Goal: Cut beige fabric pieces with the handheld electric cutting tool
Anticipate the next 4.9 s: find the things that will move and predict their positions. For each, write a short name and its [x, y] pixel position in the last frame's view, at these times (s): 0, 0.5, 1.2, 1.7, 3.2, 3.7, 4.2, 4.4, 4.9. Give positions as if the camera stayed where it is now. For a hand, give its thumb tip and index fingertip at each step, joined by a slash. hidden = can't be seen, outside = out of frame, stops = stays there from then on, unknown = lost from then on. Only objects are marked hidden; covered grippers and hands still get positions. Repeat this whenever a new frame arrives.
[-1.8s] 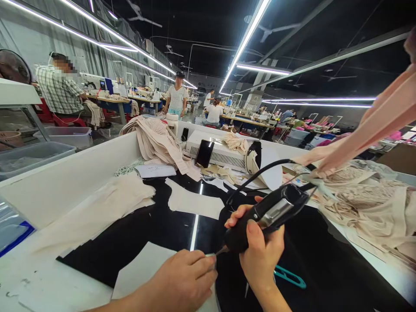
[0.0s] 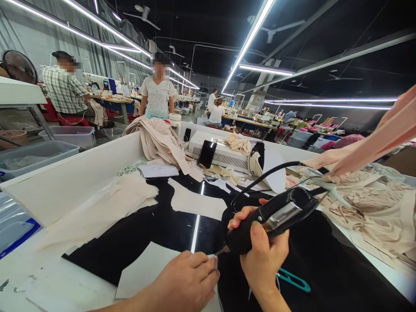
black handheld electric cutting tool: [271, 218] [267, 220] [301, 240] [300, 261] [289, 254] [289, 247] [286, 246] [296, 251] [289, 256]
pale beige curved fabric piece: [162, 276] [163, 277] [167, 259] [160, 253] stops
left hand: [216, 284]/[217, 273] [216, 283]/[217, 272] [193, 244]/[198, 241] [222, 282]/[216, 285] [216, 276]/[207, 293] [214, 279]/[209, 296] [216, 280]/[211, 296] [216, 282]/[213, 295] [218, 285]/[216, 294]
right hand: [251, 217]/[261, 203] [247, 216]/[256, 204] [273, 233]/[284, 221] [270, 257]/[280, 241] [264, 251]/[274, 235] [265, 242]/[275, 231] [261, 241]/[271, 231] [269, 246]/[279, 231] [264, 252]/[274, 235]

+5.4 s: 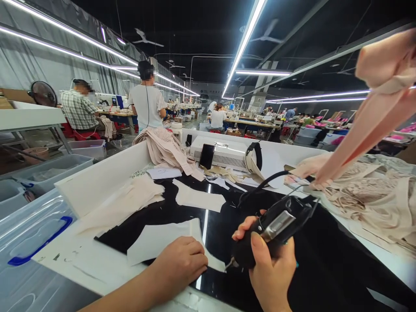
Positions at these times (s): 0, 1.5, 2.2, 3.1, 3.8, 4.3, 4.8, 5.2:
black handheld electric cutting tool: [274, 231] [265, 221] [254, 219] [264, 229] [256, 221] [263, 224] [266, 227] [258, 229]
left hand: [208, 262]/[205, 269] [205, 274]/[210, 270] [205, 273]/[210, 270] [204, 273]/[209, 268] [204, 269]/[209, 269] [204, 270]/[209, 270] [203, 273]/[208, 270] [202, 276]/[210, 269]
right hand: [251, 228]/[261, 220] [245, 217]/[256, 208] [236, 217]/[246, 206] [242, 228]/[252, 215] [237, 219]/[248, 208] [243, 221]/[253, 210] [247, 223]/[257, 212] [238, 229]/[248, 216]

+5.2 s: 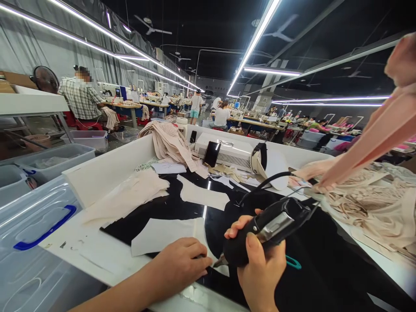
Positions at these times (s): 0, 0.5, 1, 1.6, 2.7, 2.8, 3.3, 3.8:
black handheld electric cutting tool: [268, 230] [281, 235] [279, 228] [262, 207] [246, 208] [245, 208] [243, 214] [241, 216]
pale beige curved fabric piece: [176, 233] [176, 233] [181, 237] [182, 255] [182, 258] [182, 258] [182, 263] [179, 267]
left hand: [204, 271]/[213, 265] [205, 267]/[211, 267] [196, 250]/[202, 249] [190, 252]/[194, 257] [201, 261]/[212, 243] [202, 261]/[213, 243] [201, 262]/[222, 238] [200, 266]/[223, 241]
right hand: [247, 229]/[257, 216] [260, 231]/[271, 219] [258, 224]/[269, 213] [248, 202]/[254, 199] [232, 207]/[238, 204] [233, 207]/[238, 205] [230, 212]/[233, 208] [226, 216]/[231, 205]

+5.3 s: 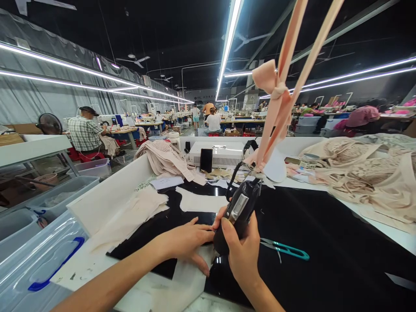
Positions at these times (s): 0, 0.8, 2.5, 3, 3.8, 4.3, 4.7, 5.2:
black handheld electric cutting tool: [237, 215] [237, 215] hidden hidden [233, 197] [228, 198] [233, 201] [233, 201]
pale beige curved fabric piece: [188, 282] [193, 270] [191, 266] [188, 272] stops
left hand: [210, 278]/[226, 247] [212, 277]/[222, 248] [204, 243]/[210, 245] [202, 245]/[207, 247] [200, 245]/[207, 247] [199, 245]/[207, 247] [198, 249]/[206, 251] [198, 250]/[205, 252]

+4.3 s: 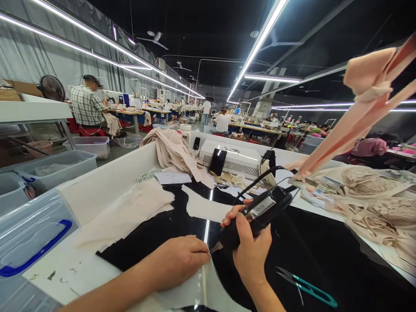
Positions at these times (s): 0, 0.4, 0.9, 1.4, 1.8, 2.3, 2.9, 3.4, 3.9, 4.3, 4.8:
black handheld electric cutting tool: [255, 217] [263, 223] [265, 224] [274, 232] [265, 230] [272, 239] [317, 271] [325, 280] [300, 261] [288, 256] [279, 246]
pale beige curved fabric piece: [185, 289] [185, 289] [185, 290] [189, 292] [188, 292] [187, 291] [183, 272] [180, 267] stops
left hand: [204, 260]/[213, 264] [202, 264]/[210, 267] [202, 265]/[209, 268] [209, 279]/[211, 280] [207, 281]/[210, 283] [200, 284]/[210, 287] [214, 289]/[220, 293] [213, 303]/[218, 311] [210, 303]/[221, 309] stops
right hand: [236, 210]/[245, 205] [243, 216]/[252, 210] [244, 217]/[252, 212] [250, 225]/[257, 216] [242, 224]/[250, 216] [247, 232]/[256, 222] [280, 259]/[288, 246] [286, 264]/[293, 254] [268, 252]/[276, 239] [258, 244]/[267, 236] [250, 238]/[259, 229]

